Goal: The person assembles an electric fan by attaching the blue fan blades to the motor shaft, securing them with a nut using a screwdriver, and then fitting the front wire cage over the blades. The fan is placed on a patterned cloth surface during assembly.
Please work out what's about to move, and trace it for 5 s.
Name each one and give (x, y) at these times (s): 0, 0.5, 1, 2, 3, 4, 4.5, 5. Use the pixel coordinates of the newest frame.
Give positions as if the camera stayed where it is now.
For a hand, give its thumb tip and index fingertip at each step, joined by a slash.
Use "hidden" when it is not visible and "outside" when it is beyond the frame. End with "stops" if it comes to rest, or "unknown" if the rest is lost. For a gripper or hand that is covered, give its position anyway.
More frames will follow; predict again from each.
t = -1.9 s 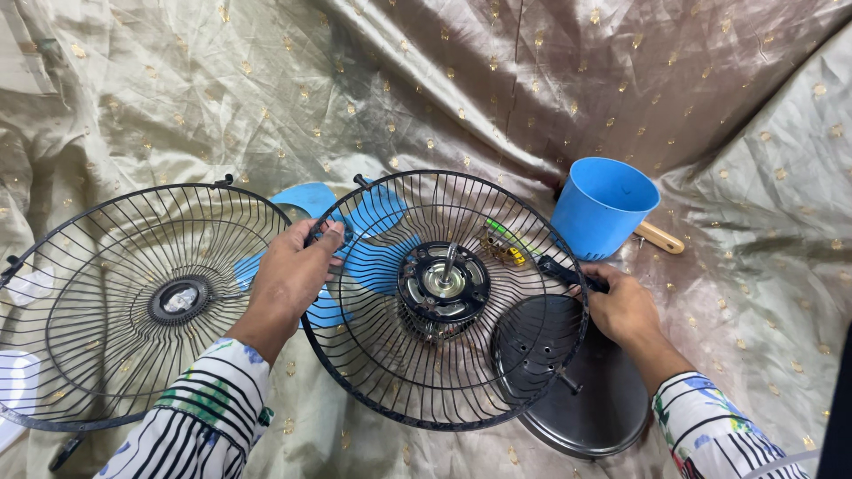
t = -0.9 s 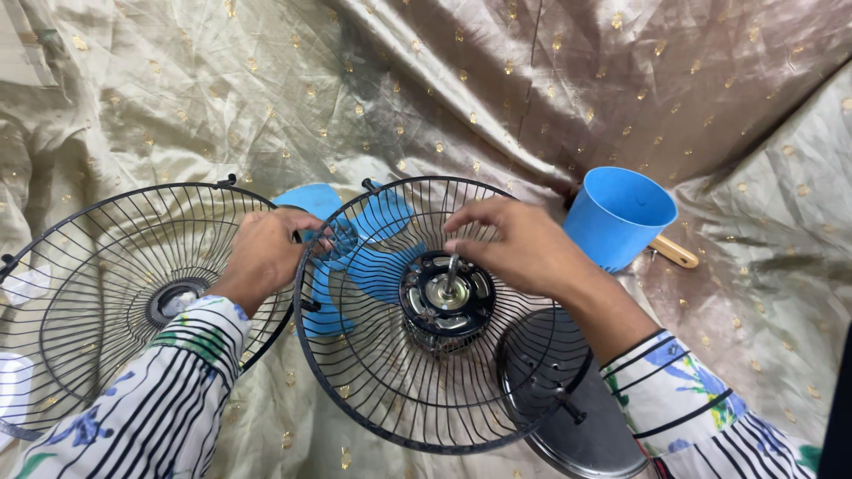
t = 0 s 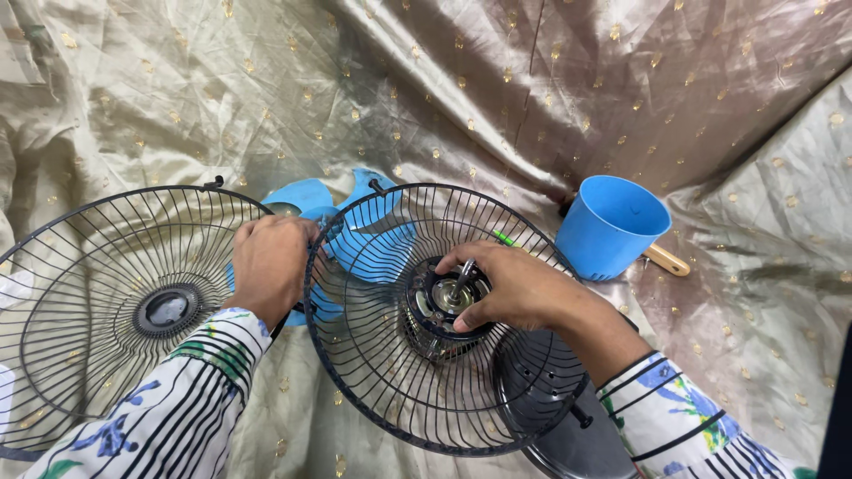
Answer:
blue plastic fan blade: (319, 237) (308, 234) (294, 239) (251, 198) (467, 133) (472, 238) (463, 240) (462, 248)
left hand: (316, 255)/(315, 240) (301, 256)/(294, 252) (280, 265)/(276, 261) (241, 226)/(228, 226) (429, 163)/(439, 145) (457, 279)/(445, 267) (433, 279)/(436, 284) (430, 287)/(434, 291)
right hand: (461, 331)/(442, 270) (457, 331)/(442, 268) (463, 334)/(448, 272) (465, 331)/(453, 271) (492, 259)/(483, 243) (475, 285)/(496, 217) (465, 290)/(490, 218) (454, 293)/(471, 213)

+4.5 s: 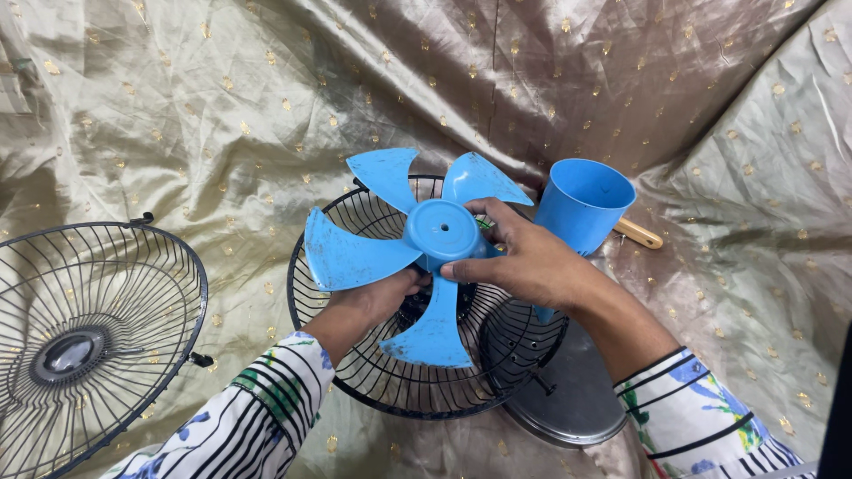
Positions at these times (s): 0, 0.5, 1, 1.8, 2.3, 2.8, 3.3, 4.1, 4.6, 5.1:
blue plastic fan blade: (443, 232) (442, 238) (438, 240) (437, 242) (435, 246) (444, 251) (450, 258) (453, 261) (455, 254) (460, 254)
left hand: (418, 274)/(422, 280) (416, 281)/(420, 286) (421, 272)/(428, 271) (331, 214)/(358, 205) (443, 248)/(438, 217) (447, 275)/(438, 239) (451, 262)/(442, 257) (450, 263)/(440, 259) (452, 261)/(445, 257) (454, 259)/(443, 252)
right hand: (447, 276)/(467, 209) (437, 279)/(448, 205) (428, 281)/(446, 209) (428, 285)/(449, 213) (427, 288)/(446, 216) (437, 295)/(449, 224) (433, 303)/(460, 234) (456, 307)/(464, 236) (442, 300)/(455, 221) (444, 294)/(451, 229)

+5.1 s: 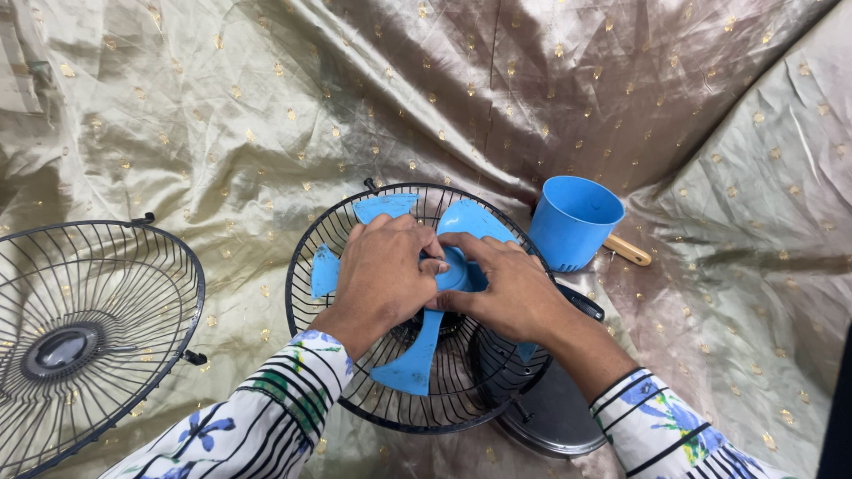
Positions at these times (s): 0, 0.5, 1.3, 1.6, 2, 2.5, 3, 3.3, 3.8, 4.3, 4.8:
blue plastic fan blade: (450, 267) (450, 271) (431, 269) (425, 275) stops
black front wire grille with logo cap: (61, 353) (61, 353) (61, 353) (61, 353) (61, 353) (40, 367) (41, 370) (50, 360) (53, 307) (135, 181) (313, 100)
left hand: (444, 271)/(434, 263) (440, 273)/(432, 265) (408, 254)/(405, 236) (374, 242)/(373, 224) (310, 250)/(307, 226) (236, 311)/(191, 282) (205, 342)/(189, 310) (197, 320)/(185, 292) (194, 256)/(170, 204) (320, 180)/(307, 84) (488, 91)/(494, 8)
right hand: (434, 306)/(442, 240) (434, 309)/(443, 239) (425, 272)/(443, 228) (413, 261)/(415, 231) (348, 293)/(337, 260) (300, 310)/(293, 275) (297, 316)/(298, 286) (303, 315)/(305, 290) (312, 310)/(309, 285) (354, 245)/(329, 238) (399, 216)/(340, 232)

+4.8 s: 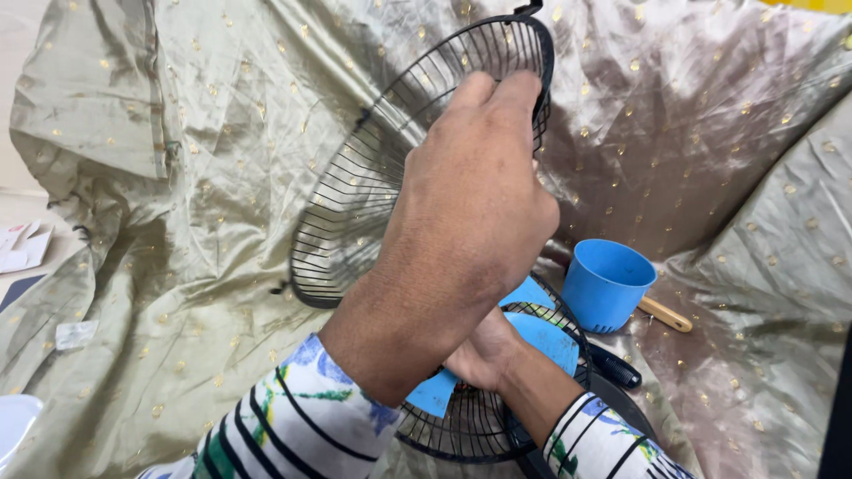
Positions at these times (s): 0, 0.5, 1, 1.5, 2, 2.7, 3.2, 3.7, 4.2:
black front wire grille with logo cap: (397, 173) (546, 128) (499, 182) (485, 268) (475, 287) (465, 298) (464, 304) stops
left hand: (518, 169)/(523, 118) (537, 51)/(535, 4) (399, 114)/(396, 142) (409, 263)/(395, 282) (401, 288)/(376, 296) (396, 308)/(361, 315) (395, 312)/(360, 324) (398, 319)/(366, 321) (396, 314)/(371, 319)
right hand: (449, 262)/(399, 274) (541, 226)/(480, 247) (586, 224)/(552, 259) (590, 268)/(591, 297) (578, 284)/(580, 311) (573, 291)/(568, 314) (573, 294)/(571, 312) (572, 301)/(577, 321) (572, 303)/(578, 328)

